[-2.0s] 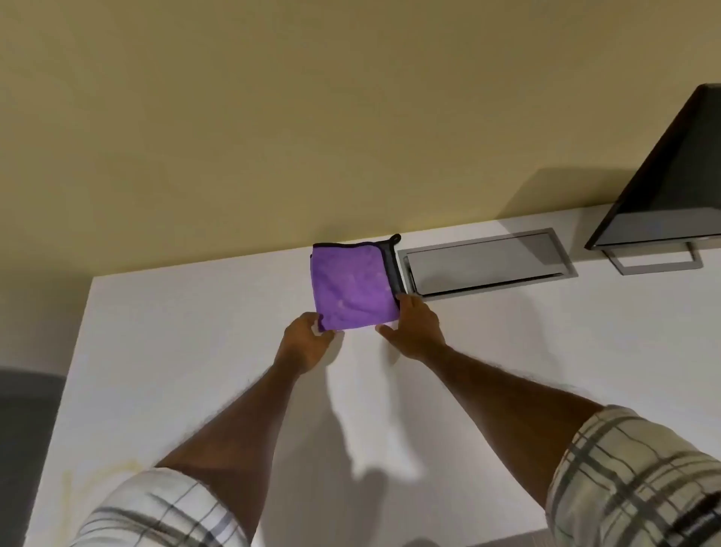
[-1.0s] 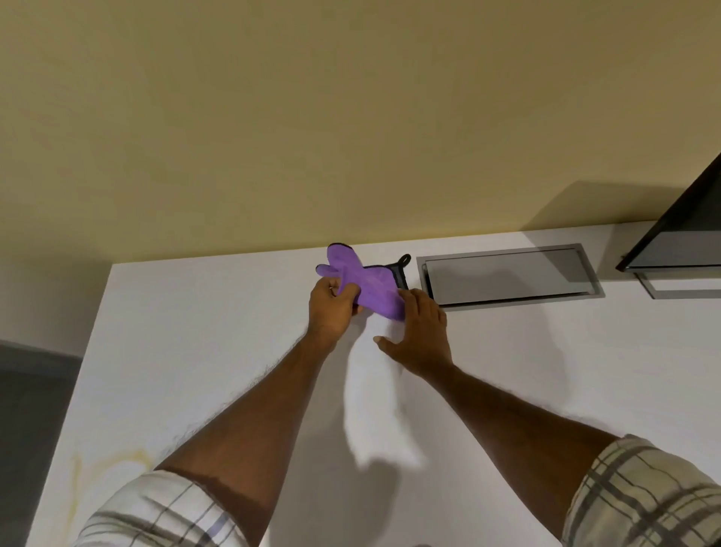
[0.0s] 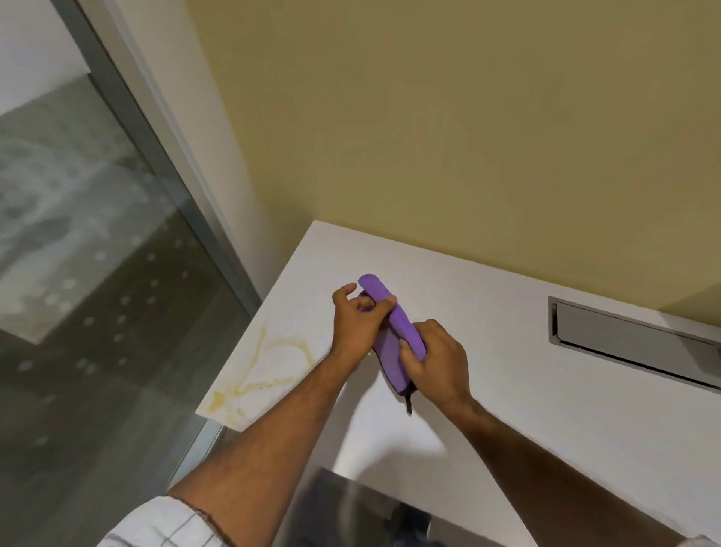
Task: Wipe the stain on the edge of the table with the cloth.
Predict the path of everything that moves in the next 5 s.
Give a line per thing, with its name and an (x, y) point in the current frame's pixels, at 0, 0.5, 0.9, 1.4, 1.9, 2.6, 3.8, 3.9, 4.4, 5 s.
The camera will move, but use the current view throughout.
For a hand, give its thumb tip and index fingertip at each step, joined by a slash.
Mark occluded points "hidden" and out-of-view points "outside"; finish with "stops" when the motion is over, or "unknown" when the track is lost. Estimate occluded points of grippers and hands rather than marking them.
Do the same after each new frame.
purple cloth with black trim: (392, 335) (328, 375) (276, 434) (284, 417) (290, 383) (290, 367) (288, 366) (299, 363) (267, 343) (254, 337)
left hand: (391, 299)/(358, 286) (313, 371)/(319, 340) (262, 423)/(264, 388) (240, 407)/(240, 405) (248, 387)/(247, 368) (175, 399)/(171, 385) (175, 424)/(181, 413) (176, 425)/(181, 413) (171, 423)/(175, 415) (169, 439)/(174, 429)
right hand: (404, 341)/(405, 335) (328, 392)/(341, 373) (272, 403)/(286, 388) (303, 370)/(305, 349) (293, 355)/(305, 326) (259, 354)/(278, 332) (265, 364)/(269, 349) (273, 353)/(280, 343) (241, 348)/(242, 336) (219, 353)/(233, 348)

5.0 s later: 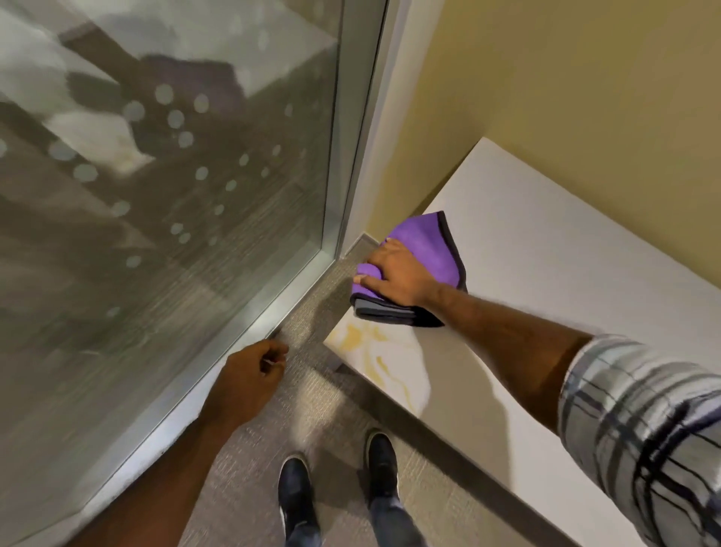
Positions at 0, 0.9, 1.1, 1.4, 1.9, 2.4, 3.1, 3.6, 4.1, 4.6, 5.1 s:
purple cloth with black trim: (411, 268) (419, 279) (417, 298) (438, 297) (462, 333) (474, 364) (456, 394) (418, 379) (431, 394) (425, 393) (419, 387)
left hand: (280, 361)/(285, 351) (281, 361)/(284, 349) (285, 367)/(287, 356) (284, 371)/(284, 359) (287, 379)/(284, 355) (311, 386)/(296, 332) (309, 429)/(286, 376) (285, 444)/(276, 390) (260, 445)/(256, 394) (260, 423)/(259, 372) (250, 399)/(252, 347)
right hand: (359, 273)/(371, 272) (362, 283)/(374, 265) (374, 311)/(380, 294) (379, 288)/(409, 255) (410, 322)/(435, 300) (429, 343)/(443, 332) (399, 370)/(423, 363) (371, 393)/(403, 363) (375, 390)/(411, 370) (373, 390)/(403, 365) (370, 383)/(394, 357)

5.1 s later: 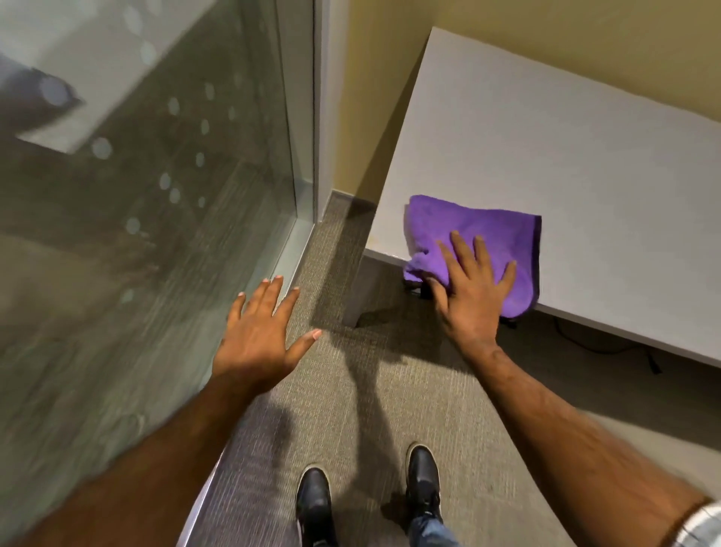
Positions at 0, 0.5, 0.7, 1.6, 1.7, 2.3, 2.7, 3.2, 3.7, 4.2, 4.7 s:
purple cloth with black trim: (473, 255) (423, 241) (437, 223) (395, 241) (400, 249) (462, 237) (472, 206) (394, 186) (427, 258) (509, 205) (456, 186)
left hand: (315, 326)/(292, 285) (327, 343)/(303, 303) (320, 342)/(300, 303) (322, 347)/(297, 313) (321, 348)/(296, 316) (313, 336)/(289, 306) (319, 335)/(296, 306) (338, 326)/(313, 300) (330, 315)/(319, 277) (336, 327)/(324, 287) (326, 334)/(314, 299)
right hand: (424, 273)/(438, 239) (390, 274)/(389, 239) (395, 225)/(404, 203) (344, 281)/(361, 266) (356, 291)/(370, 270) (449, 243)/(456, 238) (448, 178)/(453, 187) (349, 207)/(357, 206) (400, 306)/(412, 293) (503, 199)/(500, 213) (401, 182)/(429, 161)

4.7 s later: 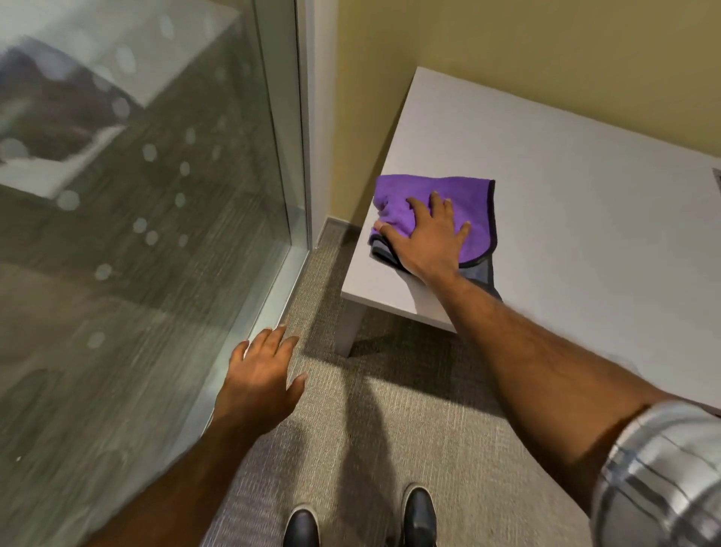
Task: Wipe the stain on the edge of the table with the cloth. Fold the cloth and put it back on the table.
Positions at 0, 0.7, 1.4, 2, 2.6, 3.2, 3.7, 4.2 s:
purple cloth with black trim: (436, 226) (380, 259) (436, 316) (545, 395) outside outside outside outside
left hand: (303, 378)/(293, 340) (311, 315)/(307, 315) (403, 304)/(395, 270) (546, 349)/(598, 308) outside outside outside outside
right hand: (380, 222)/(410, 199) (330, 287)/(340, 264) (390, 382)/(415, 325) (553, 393)/(546, 360) outside outside outside outside

